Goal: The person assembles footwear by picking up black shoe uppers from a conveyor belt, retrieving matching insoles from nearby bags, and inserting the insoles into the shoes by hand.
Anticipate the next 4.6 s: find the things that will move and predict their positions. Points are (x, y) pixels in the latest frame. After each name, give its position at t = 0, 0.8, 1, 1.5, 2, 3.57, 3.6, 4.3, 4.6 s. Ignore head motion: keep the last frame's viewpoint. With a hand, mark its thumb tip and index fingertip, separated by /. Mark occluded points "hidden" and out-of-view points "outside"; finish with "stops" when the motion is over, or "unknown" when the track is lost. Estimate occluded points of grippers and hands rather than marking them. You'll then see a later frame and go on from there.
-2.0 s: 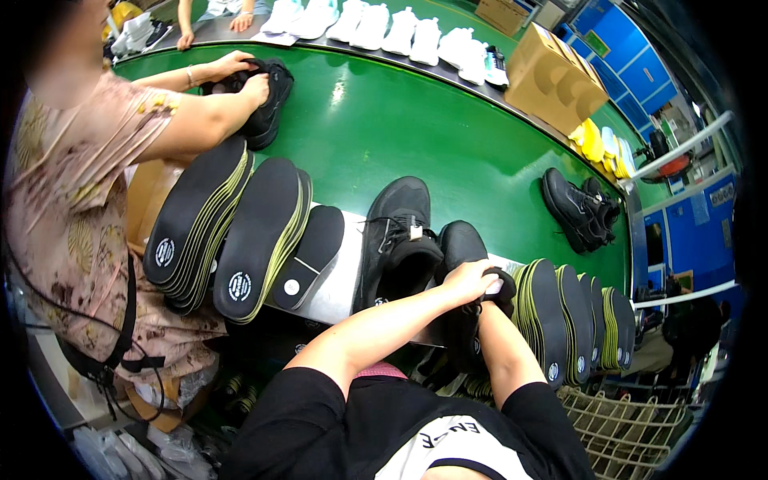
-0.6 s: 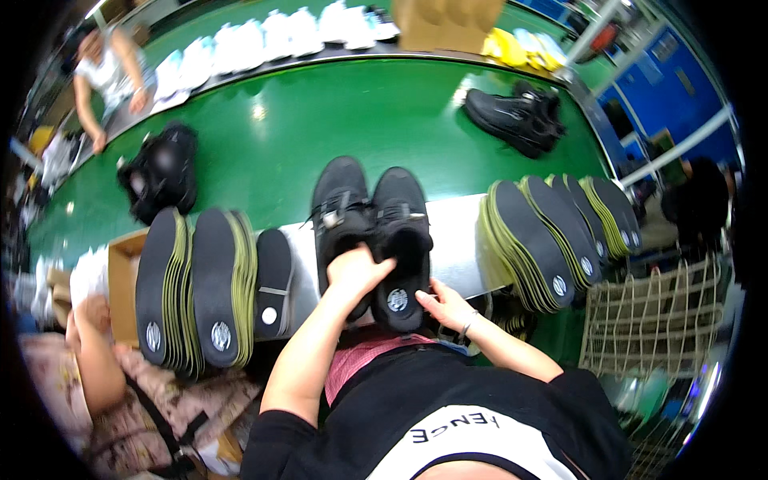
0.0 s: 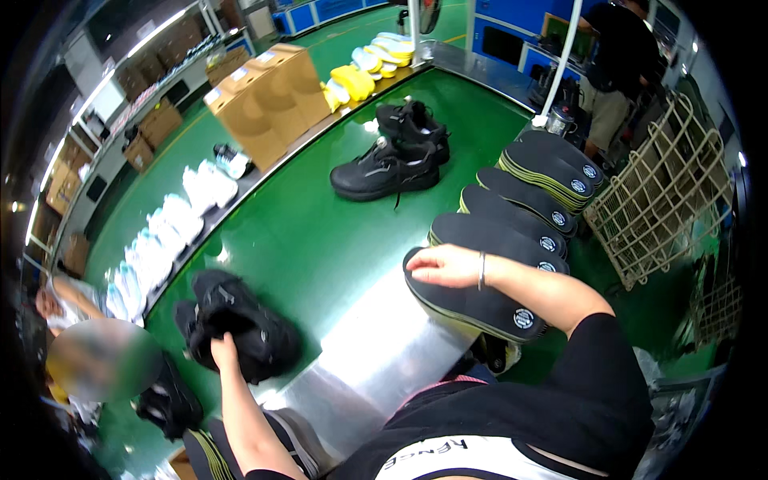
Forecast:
black shoe: (204, 336) (193, 382) stops
black shoe: (248, 322) (227, 380) stops
black shoe: (384, 174) (386, 185) (375, 189) (278, 283) (350, 374) (355, 378) (355, 378) (342, 386) (334, 381)
black shoe: (413, 127) (411, 126) (413, 138) (346, 216) (382, 319) (397, 346) (397, 346) (397, 346) (407, 313)
left hand: (228, 331)/(220, 331) (366, 376)/(367, 375) (360, 365)/(358, 362) (328, 334)/(293, 328) (384, 398)/(363, 394) (331, 364)/(325, 350) (331, 363)/(326, 350) (329, 382)/(320, 381) (406, 387)/(376, 367)
right hand: (417, 277)/(409, 267) (426, 159)/(432, 155) (407, 171)/(410, 170) (349, 274)/(350, 267) (405, 374)/(422, 370) (343, 343)/(345, 346) (343, 343)/(345, 346) (349, 349)/(347, 342) (448, 330)/(429, 299)

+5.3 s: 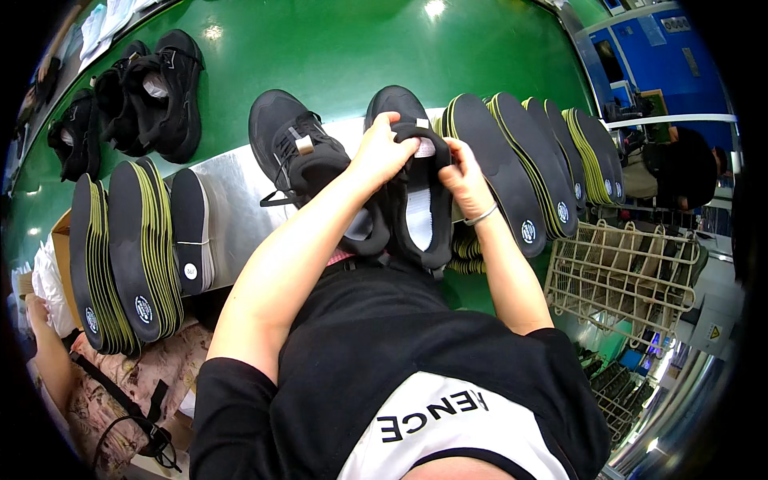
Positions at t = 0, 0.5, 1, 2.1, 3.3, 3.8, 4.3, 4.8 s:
black shoe: (310, 166) (310, 166) (310, 166) (310, 166) (310, 166) (290, 157) (312, 144) (301, 147)
black shoe: (410, 174) (411, 175) (415, 169) (400, 150) (403, 131) stops
black and yellow-green insole: (82, 258) (82, 258) (82, 258) (85, 237) (303, 171) (373, 174) (365, 215) (343, 187)
left hand: (412, 141)/(392, 116) (414, 144)/(395, 118) (422, 140)/(406, 117) (78, 300)/(63, 291) (319, 211)/(349, 150) (380, 190)/(319, 128) (327, 136)/(320, 136) (302, 130)/(297, 124)
right hand: (437, 167)/(439, 142) (446, 140)/(432, 139) (451, 137)/(444, 141) (447, 137)/(438, 120) (386, 247)/(392, 210) (429, 205)/(429, 198) (415, 217)/(432, 210) (330, 191)/(338, 185)

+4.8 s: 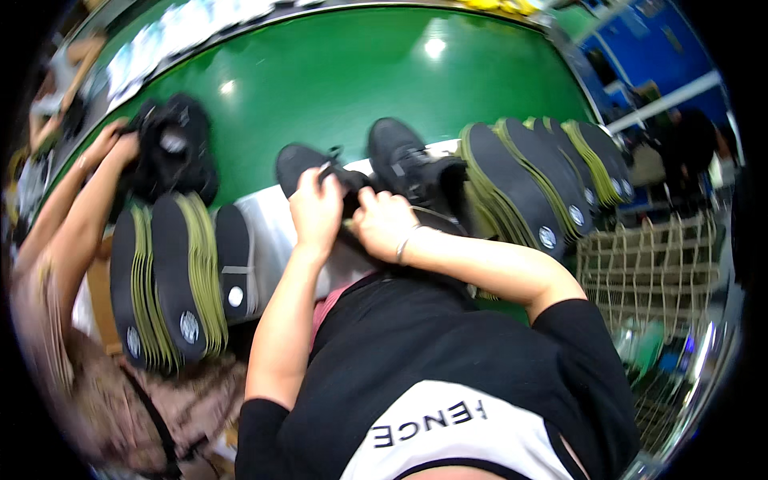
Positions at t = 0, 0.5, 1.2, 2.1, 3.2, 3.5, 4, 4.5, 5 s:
black shoe: (330, 192) (343, 201) (334, 193) (332, 193) (332, 195) (329, 193) (332, 198) (308, 194) (308, 194)
black and yellow-green insole: (372, 222) (371, 220) (364, 221) (370, 211) (382, 231) (384, 233) (364, 219) (321, 225) (321, 225)
left hand: (331, 175)/(325, 170) (321, 181)/(315, 179) (334, 176)/(327, 174) (339, 176)/(330, 174) (341, 179)/(332, 174) (346, 182)/(334, 176) (337, 175)/(332, 168) (286, 187)/(258, 161) (200, 293)/(165, 281)
right hand: (361, 226)/(367, 221) (400, 253)/(403, 241) (380, 233)/(378, 228) (392, 237)/(393, 236) (359, 231)/(358, 220) (345, 208)/(343, 201) (381, 217)/(370, 214) (463, 233)/(461, 205) (459, 248)/(454, 217)

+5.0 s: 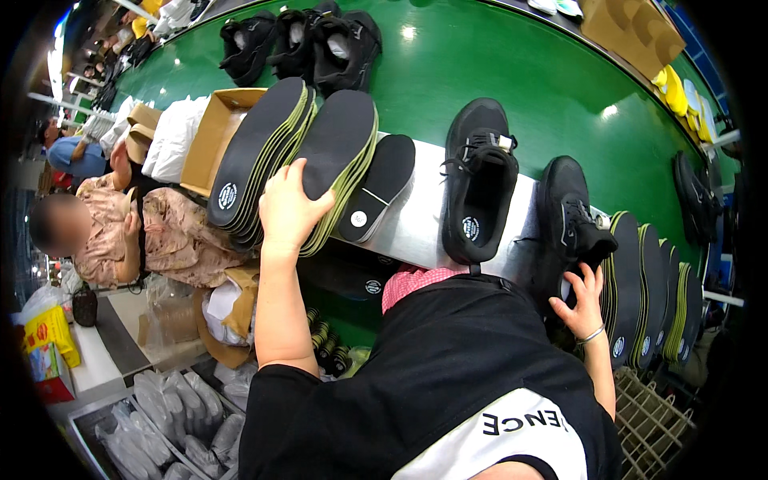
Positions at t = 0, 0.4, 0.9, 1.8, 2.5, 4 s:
black shoe: (570, 230) (561, 223) (565, 241) (565, 230) (557, 231) (550, 226)
black and yellow-green insole: (330, 162) (418, 107) (598, 204) (615, 304) (588, 341) (574, 273)
left hand: (328, 192)/(300, 161) (414, 165)/(385, 120) (574, 321)/(603, 255) (566, 244)/(559, 196) (583, 199)/(577, 195) (570, 202)/(562, 197)
right hand: (554, 303)/(568, 276) (539, 301)/(550, 285) (587, 272)/(617, 252) (614, 322)/(606, 313) (587, 332)/(578, 339) (576, 308)/(583, 314)

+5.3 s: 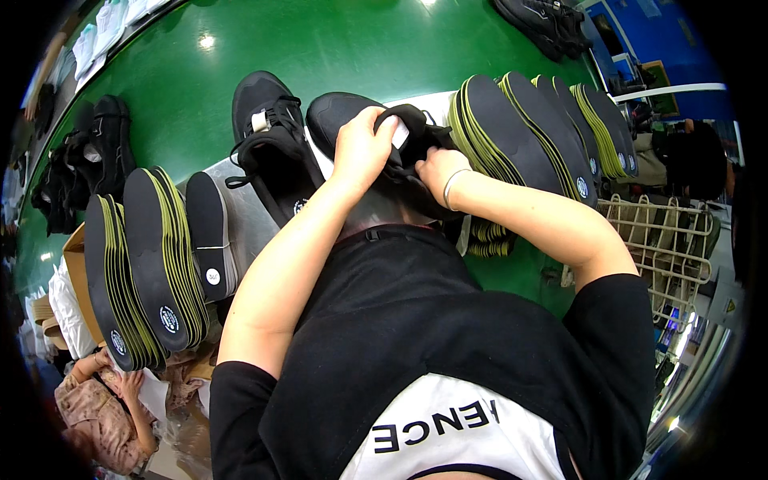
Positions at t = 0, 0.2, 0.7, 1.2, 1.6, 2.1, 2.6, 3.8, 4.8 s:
black shoe: (274, 146) (274, 146) (274, 146) (274, 146) (274, 146) (274, 146) (286, 160) (276, 153) (263, 139)
black shoe: (384, 146) (385, 147) (385, 151) (387, 147) (385, 153) (391, 153) (389, 135) (376, 123) (338, 128)
black and yellow-green insole: (422, 162) (423, 164) (429, 174) (429, 183) (427, 178) (424, 172) (420, 165) (394, 149) (343, 159)
left hand: (394, 118)/(388, 115) (396, 119)/(390, 117) (394, 118)/(387, 114) (401, 118)/(404, 116) (401, 123)/(404, 122) (412, 130)/(395, 110) (289, 141)/(283, 116) (341, 233)/(312, 205) (306, 144)/(291, 157)
right hand: (435, 184)/(432, 176) (439, 187)/(438, 182) (474, 221)/(464, 210) (395, 168)/(399, 163) (382, 168)/(387, 164) (428, 194)/(401, 178) (396, 196)/(403, 179) (357, 176)/(372, 158) (406, 328)/(348, 287)

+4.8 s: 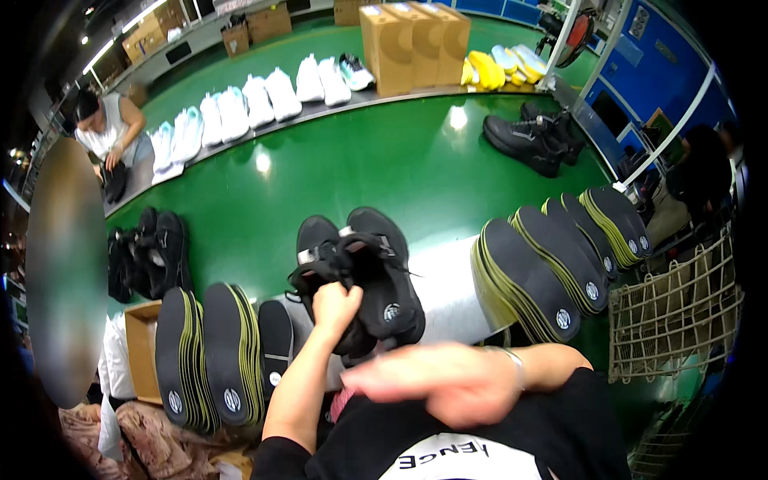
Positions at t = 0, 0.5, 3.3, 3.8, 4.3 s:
black shoe: (326, 282) (252, 222) (270, 217) stops
black shoe: (384, 274) (302, 216) (315, 203) stops
left hand: (359, 288)/(347, 296) (286, 224)/(260, 206) (617, 355)/(678, 328) (530, 192)/(496, 90) (178, 193)/(168, 167)
right hand: (416, 401)/(383, 377) (622, 477)/outside unknown

